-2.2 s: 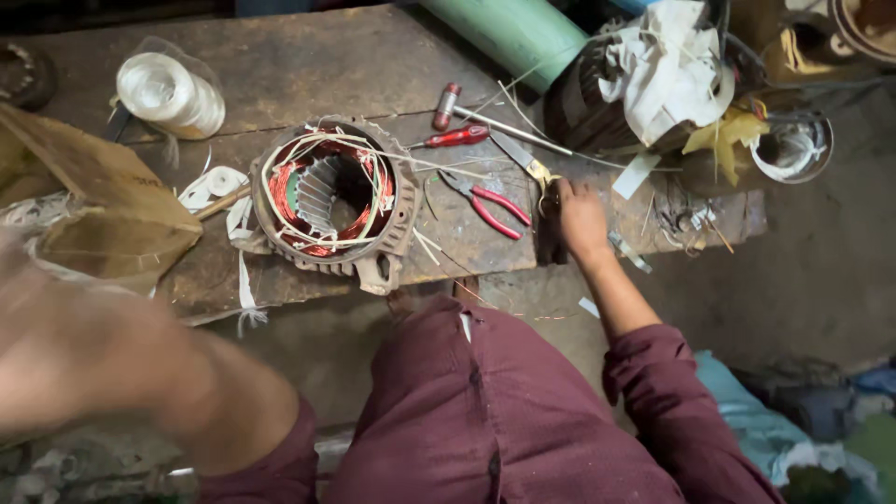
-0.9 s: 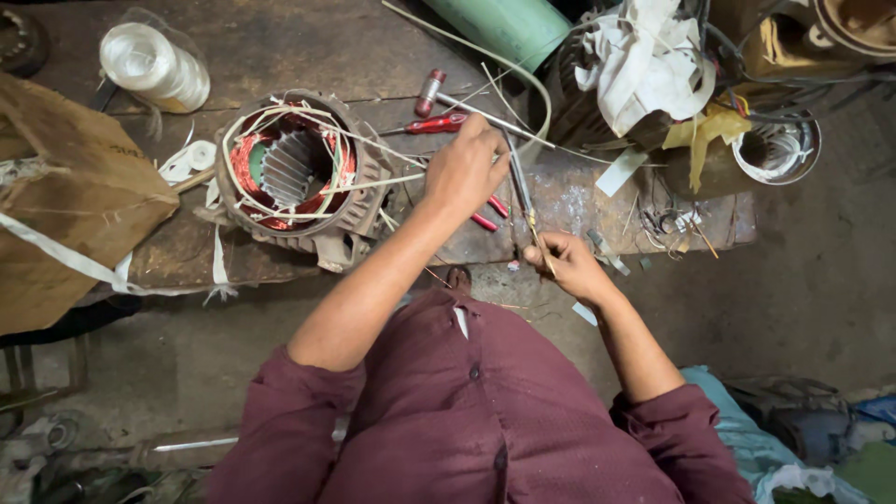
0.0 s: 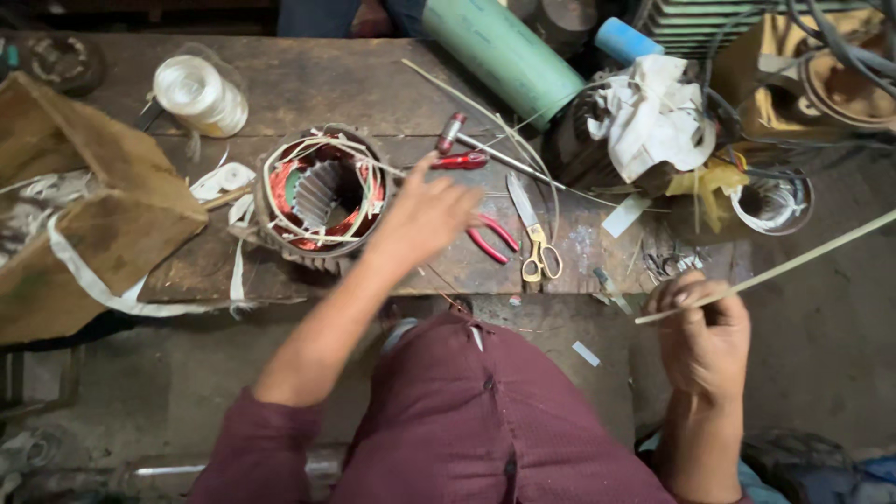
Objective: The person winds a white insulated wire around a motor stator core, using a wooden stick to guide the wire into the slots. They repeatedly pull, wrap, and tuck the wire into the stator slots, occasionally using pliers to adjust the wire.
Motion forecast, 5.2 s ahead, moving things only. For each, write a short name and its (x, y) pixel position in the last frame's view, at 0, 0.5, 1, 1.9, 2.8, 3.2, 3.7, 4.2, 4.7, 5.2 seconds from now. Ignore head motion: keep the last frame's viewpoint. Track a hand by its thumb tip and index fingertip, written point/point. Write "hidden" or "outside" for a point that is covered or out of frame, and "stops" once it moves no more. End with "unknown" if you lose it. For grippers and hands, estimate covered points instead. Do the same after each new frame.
white insulated wire lead: (763, 276) (784, 329) (802, 355) (682, 300) (540, 198) (485, 205) (470, 180) (439, 167) (389, 168) (417, 176)
left hand: (484, 219)/(483, 190) (545, 260)/(540, 244) (533, 270)/(527, 257) (465, 200)/(468, 177) (407, 170)/(412, 153) (416, 175)/(418, 168) (381, 157)/(386, 154) (353, 149)/(364, 141) (444, 208)/(464, 193) (401, 173)/(413, 162)
right hand: (682, 304)/(677, 306) (665, 287)/(697, 285) (680, 298)/(721, 300) (545, 228)/(564, 224) (449, 222)/(470, 220) (456, 193)/(456, 177) (446, 183)/(437, 169) (437, 176)/(425, 164) (512, 237)/(525, 232) (555, 243)/(568, 246)

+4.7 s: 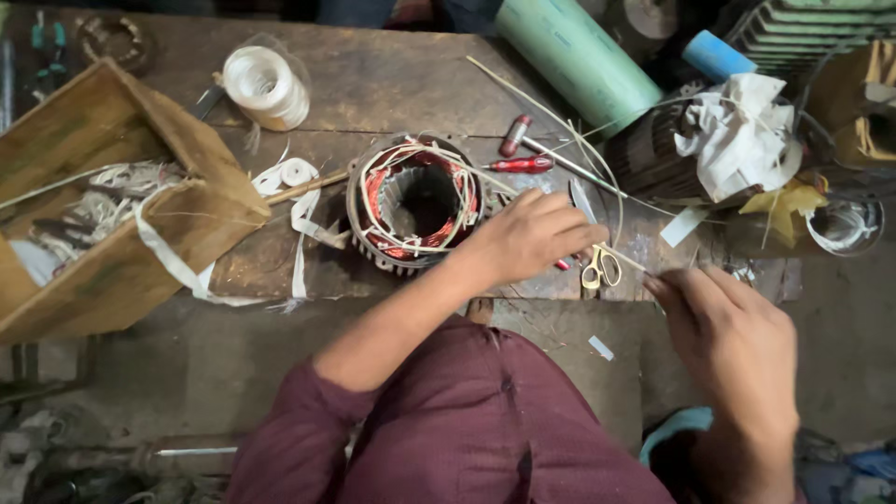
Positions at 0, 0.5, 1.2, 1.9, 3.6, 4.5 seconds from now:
white insulated wire lead: (539, 206) (553, 211) (509, 197) (516, 161) stops
long white insulation sleeving: (571, 127) (571, 127) (571, 127) (566, 127) (574, 95) (273, 317)
left hand: (570, 243)/(597, 233) (518, 197)/(534, 189) (454, 159)/(458, 144) (491, 299)/(493, 285) (610, 450)/(616, 413) (227, 321)/(271, 321)
right hand: (650, 286)/(664, 284) (680, 292)/(691, 295) (582, 302)/(591, 295) (584, 159)/(587, 124) (570, 125)/(571, 110) (279, 320)/(251, 291)

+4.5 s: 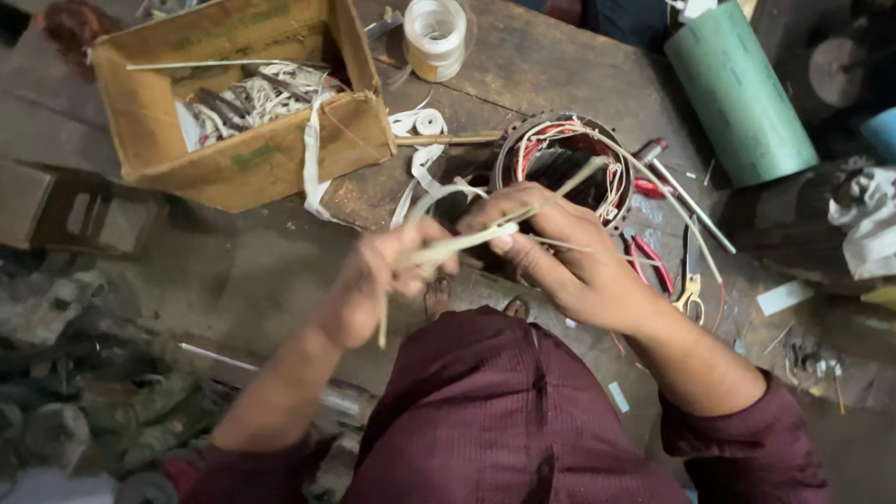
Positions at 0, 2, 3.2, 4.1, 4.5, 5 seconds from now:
white insulated wire lead: (655, 182) (640, 215) (650, 224) (650, 216) stops
long white insulation sleeving: (455, 244) (369, 57) stops
right hand: (490, 243)/(474, 209) (704, 297)/(718, 276) (733, 364)/(768, 349) (755, 359)/(758, 352) (740, 343)/(717, 342) (741, 345)/(728, 355)

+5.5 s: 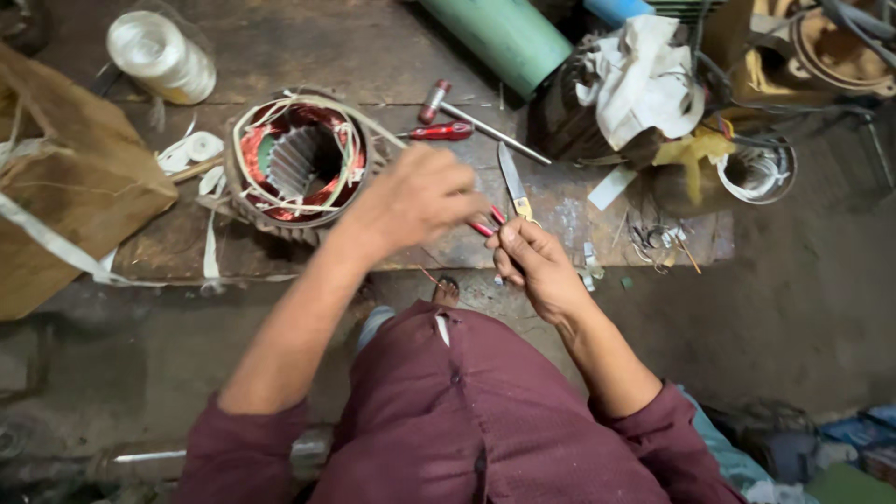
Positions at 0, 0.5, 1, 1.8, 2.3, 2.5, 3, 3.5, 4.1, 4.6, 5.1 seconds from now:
white insulated wire lead: (388, 136) (394, 133) (378, 108) (373, 46) (335, 23) (328, 21) (345, 33) (354, 80) (357, 58) (360, 41) (368, 88)
left hand: (468, 205)/(479, 197) (478, 273)/(470, 236) (414, 251)/(408, 258) (329, 263)/(335, 260) (327, 253)/(332, 250) (326, 251)/(328, 246) (321, 176)/(314, 168) (346, 48)/(362, 27) (361, 66)/(359, 69) (357, 77)/(353, 73) (352, 93)/(345, 88)
right hand: (510, 229)/(496, 245) (466, 262)/(480, 232) (452, 231)/(432, 220) (446, 103)/(413, 101) (378, 127)/(359, 136) (372, 133)/(356, 136) (378, 147)/(361, 145) (365, 153)/(369, 148) (360, 144)/(361, 135) (368, 142)/(368, 135) (438, 187)/(425, 185)

